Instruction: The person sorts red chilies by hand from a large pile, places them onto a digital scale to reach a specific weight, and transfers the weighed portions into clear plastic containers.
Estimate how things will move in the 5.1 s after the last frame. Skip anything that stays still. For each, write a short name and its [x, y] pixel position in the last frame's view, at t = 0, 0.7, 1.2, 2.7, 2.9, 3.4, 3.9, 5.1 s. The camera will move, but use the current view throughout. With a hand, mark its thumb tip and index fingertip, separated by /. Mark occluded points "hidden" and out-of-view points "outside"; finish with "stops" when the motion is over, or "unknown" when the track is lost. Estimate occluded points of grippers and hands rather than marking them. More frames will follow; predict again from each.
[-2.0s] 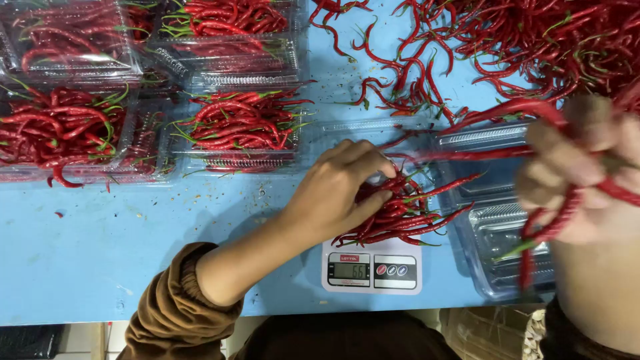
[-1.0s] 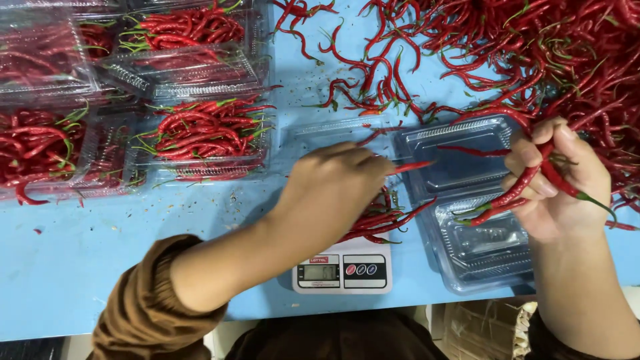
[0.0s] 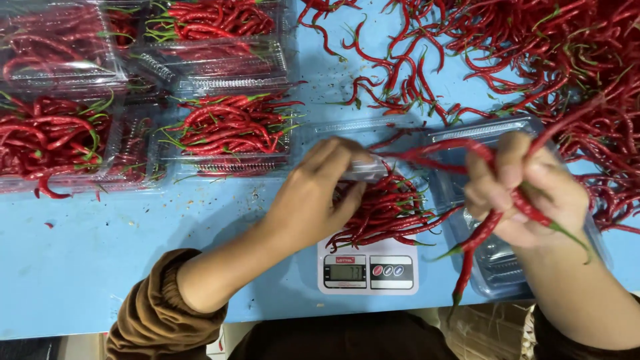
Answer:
handful of red chilies: [495, 180] [460, 161] [492, 154] [500, 210] [465, 227] [473, 204] [481, 200] [461, 201]
left hand: [358, 183]/[367, 165] [377, 202]/[383, 177] [363, 208]/[356, 197] [377, 195]/[390, 179] [400, 235]/[408, 197] [383, 205]/[382, 191] [390, 214]/[400, 207] [371, 229]/[373, 221]
right hand: [527, 169]/[512, 186] [474, 149]/[468, 161] [512, 135]/[501, 142] [484, 209]/[457, 222] [435, 230]/[415, 241] [470, 229]/[414, 174] [456, 213]/[417, 195] [448, 218]/[440, 206]

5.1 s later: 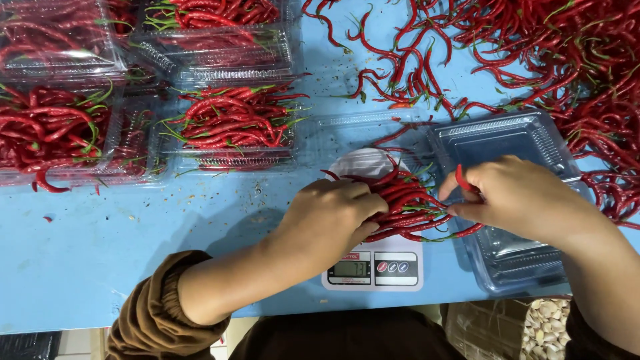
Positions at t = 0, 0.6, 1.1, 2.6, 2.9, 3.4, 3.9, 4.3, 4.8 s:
handful of red chilies: [468, 195] [518, 197] [453, 191] [414, 208] [399, 208] [405, 199] [398, 199] hidden hidden
left hand: [378, 223]/[379, 215] [389, 223]/[387, 209] [393, 219]/[399, 206] [381, 212]/[379, 201] [375, 207]/[373, 197] [380, 199]/[370, 191] [373, 203]/[363, 197] [384, 210]/[380, 206] [370, 214]/[376, 213]
right hand: [455, 212]/[446, 201] [494, 192]/[485, 215] [443, 189]/[420, 198] [449, 184]/[445, 189] [449, 195]/[432, 192] [442, 216]/[432, 203] [447, 199]/[437, 193] [444, 201]/[435, 195] [442, 206]/[432, 206]

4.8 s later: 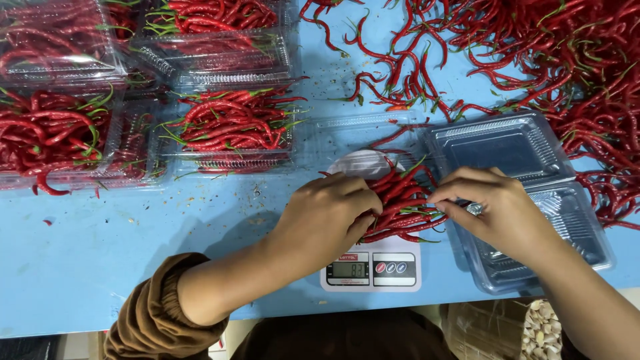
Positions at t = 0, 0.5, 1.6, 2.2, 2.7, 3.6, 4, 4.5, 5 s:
small bunch of red chilies: hidden hidden hidden [432, 55] [436, 46] [406, 58] [437, 50] [506, 54] [430, 167]
left hand: [371, 214]/[376, 213] [360, 185]/[360, 179] [351, 176]/[354, 171] [348, 172]/[352, 170] [349, 173]/[353, 173] [348, 174]/[353, 172] [349, 172]/[355, 166] [350, 173]/[361, 152] [369, 189]/[358, 135]
right hand: [442, 206]/[432, 206] [468, 168]/[463, 160] [422, 68]/[422, 53] [427, 69]/[420, 67] [422, 61]/[430, 54] [413, 67]/[408, 54] [443, 51]/[445, 35] [524, 47]/[513, 24] [424, 178]/[424, 159]

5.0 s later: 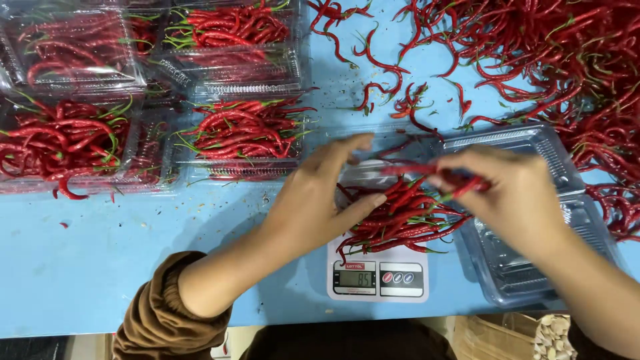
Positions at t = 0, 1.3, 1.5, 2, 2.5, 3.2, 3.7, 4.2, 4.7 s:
small bunch of red chilies: [440, 175] [459, 175] [424, 191] [387, 207] [457, 161] [483, 140] [487, 146] [489, 149] [483, 164]
thin red chili: hidden hidden hidden hidden [371, 166] [337, 181] [347, 188] [360, 185] [362, 189]
left hand: [379, 196]/[369, 143] [367, 203]/[374, 193] [384, 206]/[385, 162] [391, 212]/[395, 196] [343, 172]/[340, 168] [305, 183]/[306, 182] [333, 187]/[326, 186] [330, 186]/[326, 189] [329, 192]/[328, 195]
right hand: [434, 186]/[434, 167] [449, 178]/[434, 160] [425, 195]/[405, 185] [396, 206]/[382, 202] [471, 166]/[431, 146] [461, 151]/[450, 137] [464, 155]/[451, 140] [467, 157]/[454, 143] [462, 174]/[458, 159]

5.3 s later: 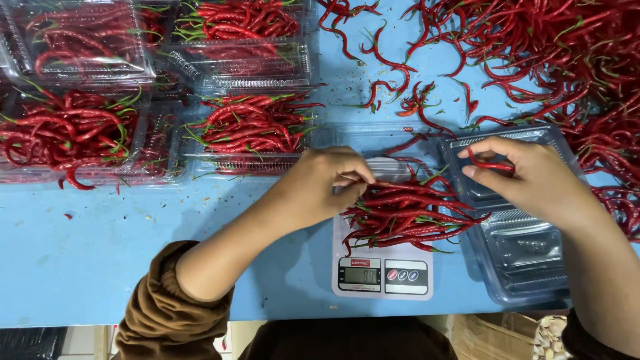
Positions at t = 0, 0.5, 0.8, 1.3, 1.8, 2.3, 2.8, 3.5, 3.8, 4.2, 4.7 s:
small bunch of red chilies: [490, 165] [504, 146] [446, 177] [411, 210] [409, 207] [413, 215] hidden hidden hidden hidden hidden
left hand: [364, 186]/[372, 186] [367, 187]/[380, 190] [372, 186]/[389, 164] [397, 216]/[397, 209] [367, 211]/[379, 209] [370, 213]/[375, 218] [354, 216]/[369, 220] [368, 171]/[374, 167] [373, 176]/[378, 169] [369, 176]/[378, 168] [370, 169]/[375, 164]
right hand: [470, 174]/[464, 159] [504, 169]/[469, 144] [464, 190]/[424, 164] [403, 214]/[409, 216] [437, 216]/[434, 209] [441, 215]/[435, 208] [427, 245]/[416, 239] [489, 150]/[482, 146] [473, 106]/[468, 73] [411, 77]/[409, 62] [409, 73]/[406, 68]

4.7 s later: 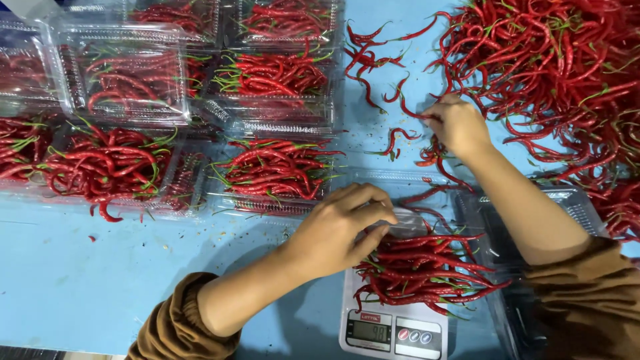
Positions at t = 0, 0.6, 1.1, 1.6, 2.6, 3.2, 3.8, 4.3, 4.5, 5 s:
curved red chili: [413, 114] [438, 267] [442, 318] [444, 321] hidden hidden hidden hidden hidden hidden
portion of red chilies: [420, 270] [420, 270] [420, 270] [432, 274] [427, 272] [424, 272] [425, 275] [426, 278] [425, 279] [426, 284]
left hand: [385, 226]/[391, 222] [393, 256]/[395, 244] [409, 288]/[415, 287] [420, 331]/[417, 320] [393, 310]/[413, 310] [384, 344]/[396, 312] [409, 322]/[402, 308] [406, 315]/[400, 303] [406, 315]/[401, 303] [394, 266]/[401, 253]
right hand: [428, 122]/[426, 118] [473, 255]/[459, 233] [468, 295]/[452, 281] [487, 294]/[478, 267] [483, 286]/[475, 272] [471, 298]/[465, 285] [469, 305]/[459, 287] [471, 308]/[461, 288] [471, 307]/[459, 291] [540, 210]/[536, 197]

